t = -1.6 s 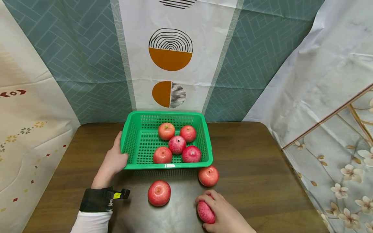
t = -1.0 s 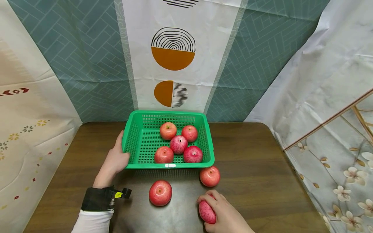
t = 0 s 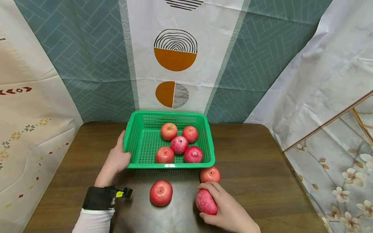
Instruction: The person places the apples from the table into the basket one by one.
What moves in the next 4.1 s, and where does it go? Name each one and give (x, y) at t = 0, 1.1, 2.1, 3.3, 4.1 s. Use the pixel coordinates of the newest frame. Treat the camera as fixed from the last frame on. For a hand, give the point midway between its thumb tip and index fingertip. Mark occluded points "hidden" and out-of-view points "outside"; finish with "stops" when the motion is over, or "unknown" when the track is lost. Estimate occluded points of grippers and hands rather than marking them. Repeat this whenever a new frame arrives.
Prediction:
dark pink mottled apple: (207, 202) (179, 143) (155, 134) (152, 141) (154, 141)
right hand: (197, 201) (171, 143) (147, 136) (146, 143) (147, 141)

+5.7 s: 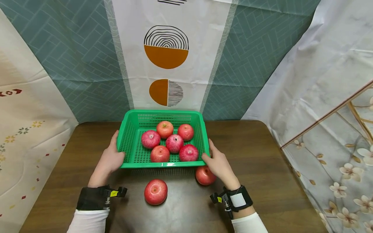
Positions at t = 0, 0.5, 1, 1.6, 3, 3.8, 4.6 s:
left hand: (117, 141) (117, 141) (117, 138) (118, 136) (167, 196) stops

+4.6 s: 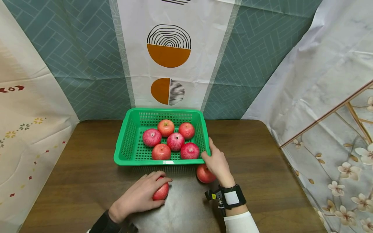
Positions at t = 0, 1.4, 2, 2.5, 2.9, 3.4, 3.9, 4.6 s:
red apple: (159, 190) (144, 164) (141, 147) (142, 146) (144, 151) (144, 152) (144, 152) (139, 153)
left hand: (167, 192) (152, 163) (145, 144) (146, 144) (147, 150) (148, 152) (150, 152) (146, 145)

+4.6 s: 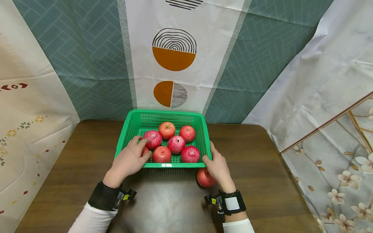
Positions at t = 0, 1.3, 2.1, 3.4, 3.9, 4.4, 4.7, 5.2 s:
left hand: (148, 147) (116, 134) (122, 137) stops
right hand: (207, 149) (207, 148) (208, 148) (204, 172) (198, 172) (199, 174) stops

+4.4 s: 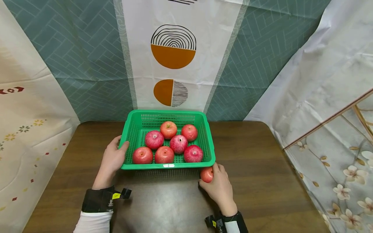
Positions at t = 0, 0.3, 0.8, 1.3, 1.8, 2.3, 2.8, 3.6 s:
red apple: (209, 175) (208, 174) (210, 174) (229, 169) (227, 154) (182, 128) (151, 122) (141, 125)
right hand: (203, 173) (204, 173) (206, 172) (224, 167) (221, 151) (174, 128) (146, 122) (137, 124)

